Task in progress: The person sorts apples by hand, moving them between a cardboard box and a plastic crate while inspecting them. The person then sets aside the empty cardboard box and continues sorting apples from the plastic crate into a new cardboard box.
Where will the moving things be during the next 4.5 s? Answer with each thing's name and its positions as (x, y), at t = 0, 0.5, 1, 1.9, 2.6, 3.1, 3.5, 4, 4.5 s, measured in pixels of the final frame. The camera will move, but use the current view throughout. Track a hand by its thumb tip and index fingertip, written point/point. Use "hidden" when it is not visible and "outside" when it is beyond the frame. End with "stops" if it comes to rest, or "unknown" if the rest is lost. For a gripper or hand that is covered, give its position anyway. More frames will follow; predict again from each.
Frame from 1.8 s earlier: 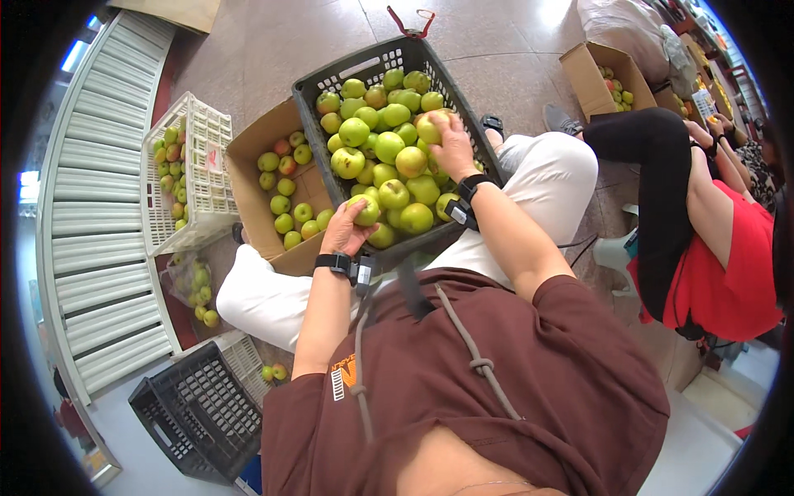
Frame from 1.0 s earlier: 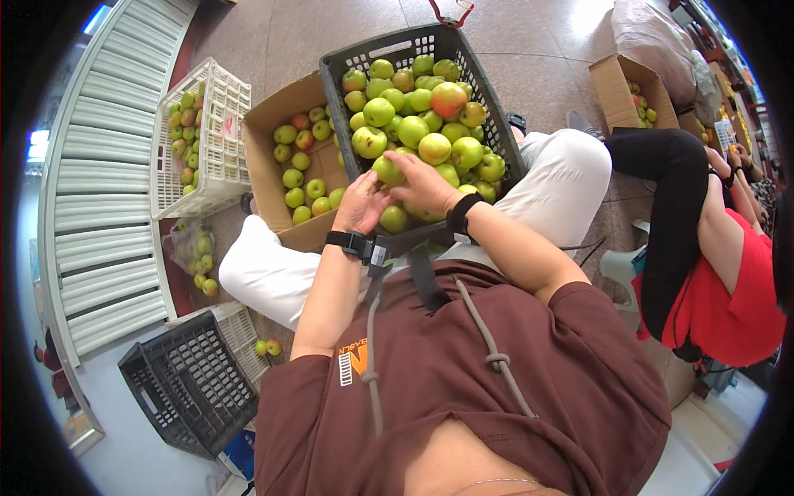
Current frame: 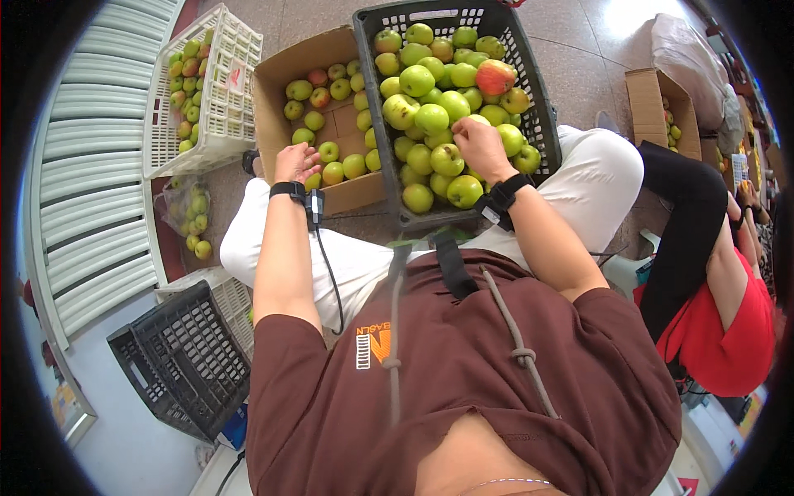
yellow blushed apple: (333, 172) (333, 172) (330, 149) (322, 142) (465, 118) (486, 101) stops
yellow-green apple: (354, 165) (354, 165) (354, 165) hidden (421, 160) (416, 164) (470, 127) (517, 109) (528, 119)
left hand: (305, 139)/(306, 141) (301, 141)/(300, 144) (327, 175)/(339, 154) (330, 159)/(311, 144) (422, 149)/(426, 141) (410, 143)/(417, 146) (402, 135)/(425, 135) (290, 105)/(299, 104) (352, 127)/(346, 123)
right hand: (457, 130)/(456, 127) (457, 152)/(464, 147) (459, 154)/(460, 150) (453, 150)/(458, 150) (456, 105)/(460, 110) (489, 104)/(499, 87) (456, 123)/(465, 108) (518, 113)/(522, 91) (483, 101)/(478, 85)

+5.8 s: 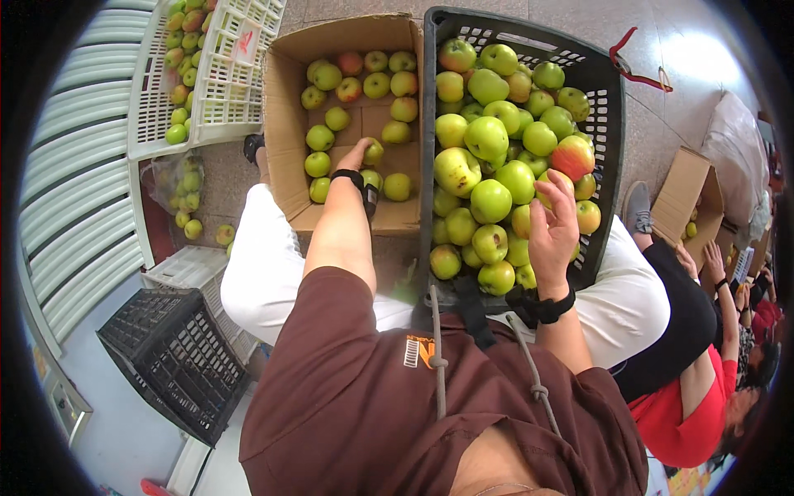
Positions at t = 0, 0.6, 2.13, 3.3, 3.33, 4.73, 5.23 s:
green apple: (371, 153) (412, 162) (581, 225) (589, 211) stops
green apple: (370, 181) (466, 220) (527, 268) hidden hidden hidden hidden
yellow-green apple: (397, 186) hidden hidden hidden hidden (498, 259) (557, 253)
yellow-green apple: (396, 133) (396, 133) (396, 133) (396, 133) (396, 133) (453, 286) (460, 254)
left hand: (374, 137)/(373, 147) (374, 163)/(432, 140) (382, 166)/(377, 154) (412, 191)/(405, 171) (411, 187)/(403, 169) (489, 272)/(496, 223) (477, 248)/(471, 227)
right hand: (539, 199)/(541, 180) (484, 234)/(497, 188) (581, 232)/(590, 222) (535, 212)/(533, 202) (536, 212)/(534, 201) (499, 265)/(504, 223) (546, 265)/(565, 231)

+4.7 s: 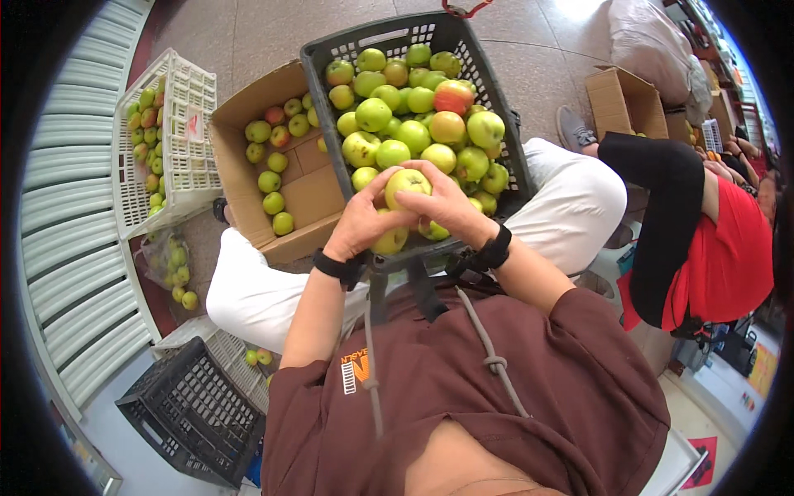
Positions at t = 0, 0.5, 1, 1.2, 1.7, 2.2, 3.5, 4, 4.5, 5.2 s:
yellow-green apple: (407, 190) (486, 184) (490, 195) (490, 195) hidden hidden hidden hidden hidden hidden
yellow-green apple: (388, 236) (393, 214) (424, 208) (445, 190) hidden hidden hidden hidden hidden hidden
green apple: (283, 223) (283, 223) (283, 223) (283, 223) (283, 223) (283, 223) (349, 197) (349, 196) (297, 163) (407, 105)
green apple: (273, 203) (273, 203) (273, 203) (273, 203) (273, 203) (286, 202) (343, 166) (349, 178) (274, 154) (282, 143)
left hand: (407, 206)/(400, 169) (397, 198)/(394, 190) (394, 196)/(403, 186) (314, 171)/(324, 169) (232, 174)/(234, 176) (284, 198)/(274, 206) (328, 153)/(335, 172) (341, 158)/(348, 177) (262, 150)/(285, 150) (291, 128)/(300, 124)
right hand: (403, 189)/(405, 164) (483, 200)/(485, 163) (421, 228)/(423, 184) (442, 205)/(445, 172) (445, 176)/(438, 153) (419, 175)/(411, 152) (427, 177)/(418, 154) (425, 176)/(418, 155) (420, 171)/(415, 147) (407, 118)/(405, 83)

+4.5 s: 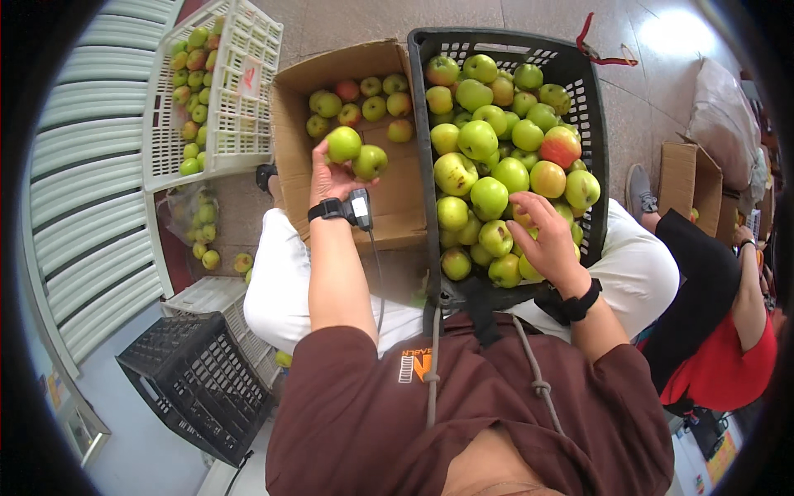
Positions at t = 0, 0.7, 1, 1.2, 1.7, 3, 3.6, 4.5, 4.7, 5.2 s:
green apple: (368, 161) (511, 138) stops
green apple: (342, 145) (380, 165) (376, 146) (365, 122) (455, 102) (453, 109) stops
yellow blushed apple: (399, 130) (399, 130) (399, 130) (399, 130) (399, 130) hidden (384, 134) (501, 97) stops
red and yellow apple: (398, 104) (398, 104) (398, 104) (398, 104) (398, 104) (398, 109) (369, 111) (503, 89) (527, 88) (527, 88)
left hand: (328, 137)/(352, 137) (389, 142)/(395, 133) (382, 123)/(405, 121) (366, 115)/(389, 111) (249, 102)/(272, 93) (411, 105)/(381, 100) (363, 105)/(366, 107) (522, 80)/(497, 67) (483, 19)/(475, 24) (370, 99)/(359, 79)
right hand: (513, 224)/(516, 197) (505, 149)/(512, 111) (408, 153)/(396, 102) (393, 125)/(388, 82) (459, 97)/(462, 70) (590, 117)/(598, 110) (583, 111)/(595, 104) (575, 110)/(587, 104) (576, 108)/(586, 104) (584, 111)/(595, 102)

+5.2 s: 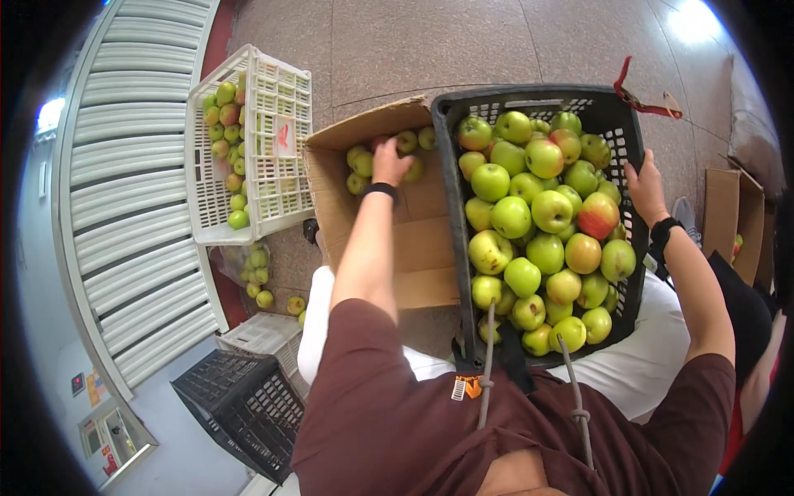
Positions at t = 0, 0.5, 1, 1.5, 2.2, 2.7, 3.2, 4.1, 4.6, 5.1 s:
green apple: hidden hidden (378, 146) (580, 133) (572, 116) stops
green apple: (370, 221) (370, 221) (370, 221) (370, 221) (370, 221) (370, 221) (374, 202) (388, 135) (604, 144) (600, 125)
green apple: (382, 202) (382, 202) (382, 202) (382, 202) (382, 202) (382, 202) (383, 198) (435, 147) (597, 176) (606, 164)
green apple: (427, 138) (434, 140) (414, 171) stops
left hand: (410, 154)/(398, 132) (440, 147)/(414, 127) (379, 148)/(373, 141) (589, 144)/(549, 133) (524, 115)/(524, 100) (346, 171)/(343, 170) (395, 201)/(372, 193) (372, 142)/(395, 113) (625, 146)/(606, 152) (610, 137)/(584, 117)

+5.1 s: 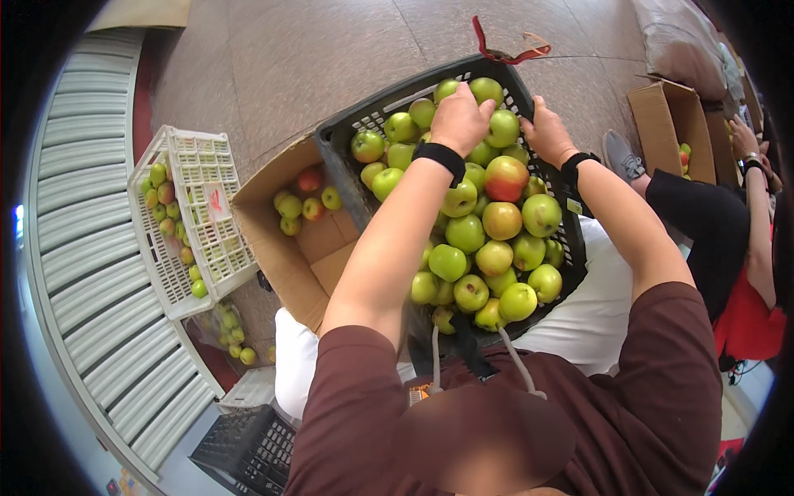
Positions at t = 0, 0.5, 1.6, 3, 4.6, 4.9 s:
green apple: (485, 93) (460, 95) stops
red and yellow apple: (313, 207) (313, 207) (319, 235) (402, 118) (388, 139) (388, 139)
yellow-green apple: (285, 198) (285, 198) (285, 198) (285, 198) (330, 195) (316, 224)
green apple: (289, 206) hidden (320, 200) (330, 231) stops
green apple: (331, 197) (331, 197) (374, 219) hidden (368, 217) (368, 217)
left hand: (496, 100)/(467, 92) (294, 184)/(289, 178) (364, 221)/(343, 212) (424, 119)/(403, 114) (332, 190)/(317, 193) (296, 202)/(303, 203)
right hand: (523, 115)/(533, 102) (531, 115)/(539, 98) (538, 115)/(545, 102) (528, 116)/(537, 100) (553, 119)/(560, 102) (538, 116)/(548, 98)

